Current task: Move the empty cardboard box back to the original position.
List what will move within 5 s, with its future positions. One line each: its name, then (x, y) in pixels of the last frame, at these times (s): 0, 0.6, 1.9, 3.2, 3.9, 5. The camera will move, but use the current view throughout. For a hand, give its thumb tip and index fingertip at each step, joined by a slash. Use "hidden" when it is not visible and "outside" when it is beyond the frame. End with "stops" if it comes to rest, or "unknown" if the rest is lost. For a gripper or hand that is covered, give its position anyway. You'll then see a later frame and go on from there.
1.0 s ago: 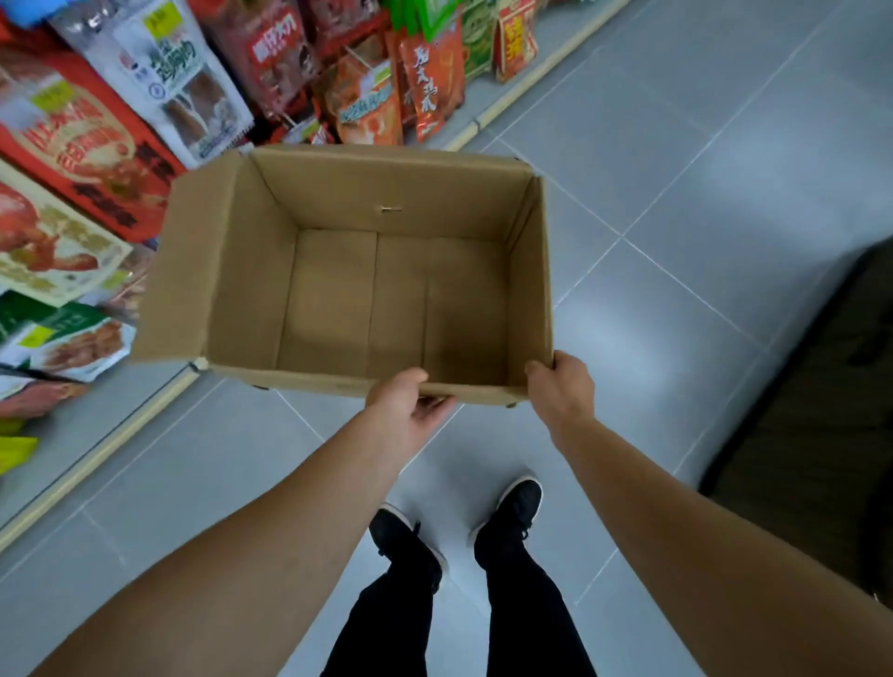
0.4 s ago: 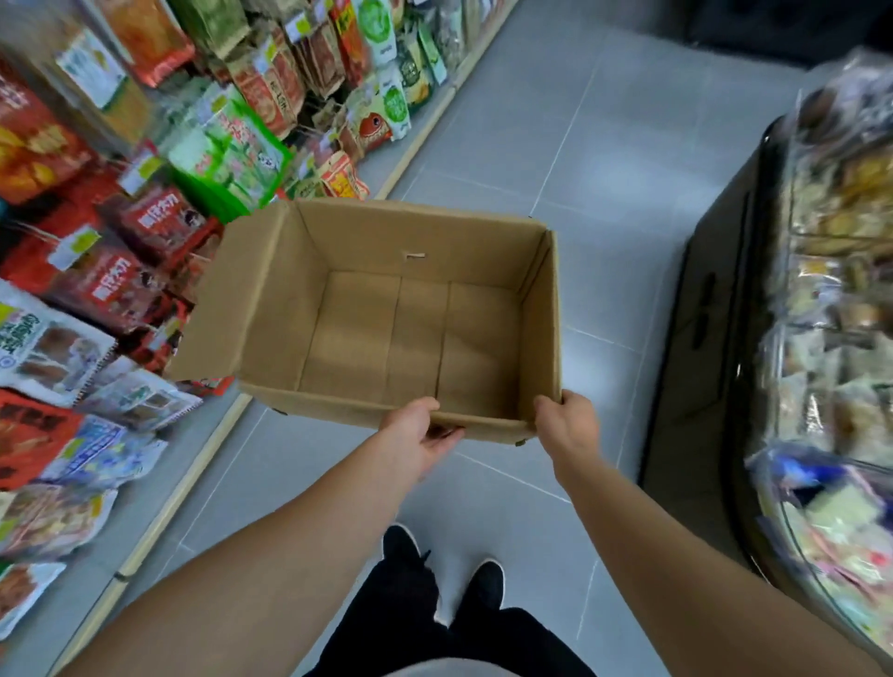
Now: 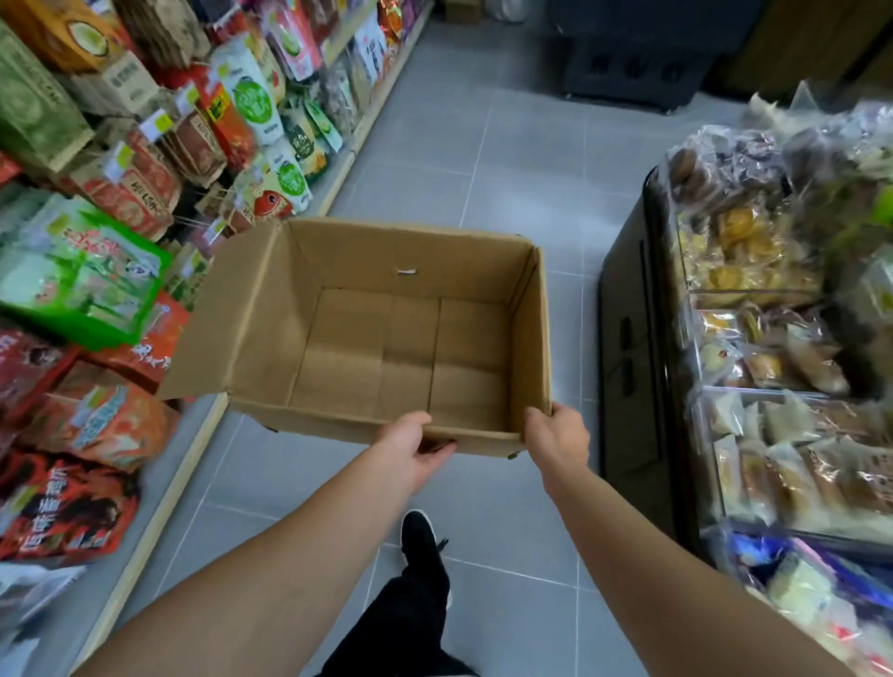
empty brown cardboard box: (391, 335) (443, 183) (566, 16) outside outside (849, 83)
left hand: (435, 418)/(432, 426) (469, 238)/(463, 251) (564, 48)/(560, 56) (748, 1)/(747, 2) (883, 9)/(876, 17) (817, 66)/(814, 65)
right hand: (534, 415)/(528, 419) (541, 248)/(537, 253) (608, 60)/(604, 62) (764, 21)/(761, 27) (872, 27)/(873, 34) (784, 61)/(780, 69)

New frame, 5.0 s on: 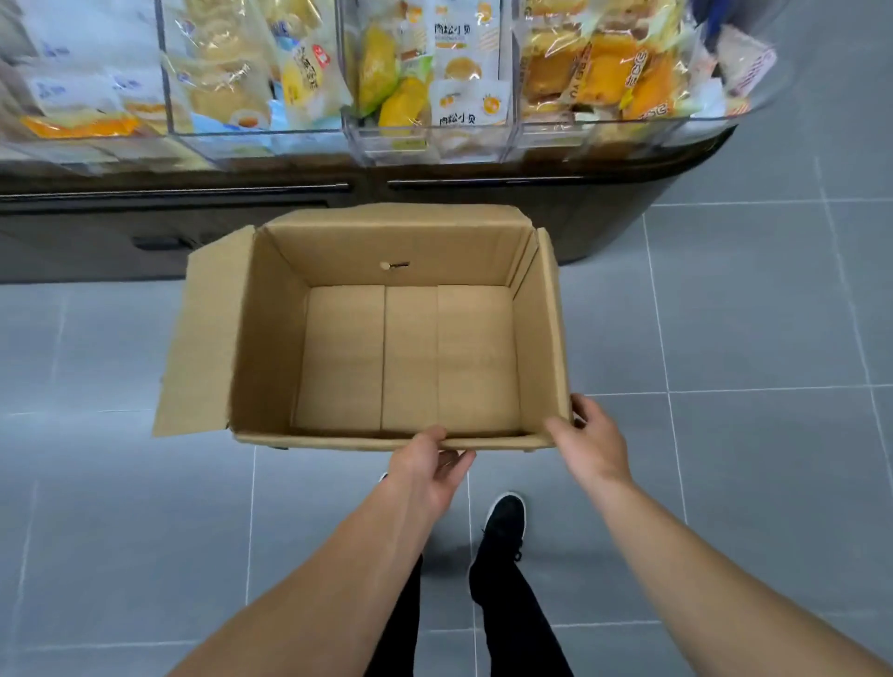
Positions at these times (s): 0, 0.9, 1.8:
empty brown cardboard box: (398, 329) (448, 354) (435, 315)
left hand: (452, 432)/(457, 440) (473, 410)/(475, 414) (409, 368)/(411, 367)
right hand: (555, 420)/(556, 400) (514, 411)/(536, 418) (498, 357)/(483, 367)

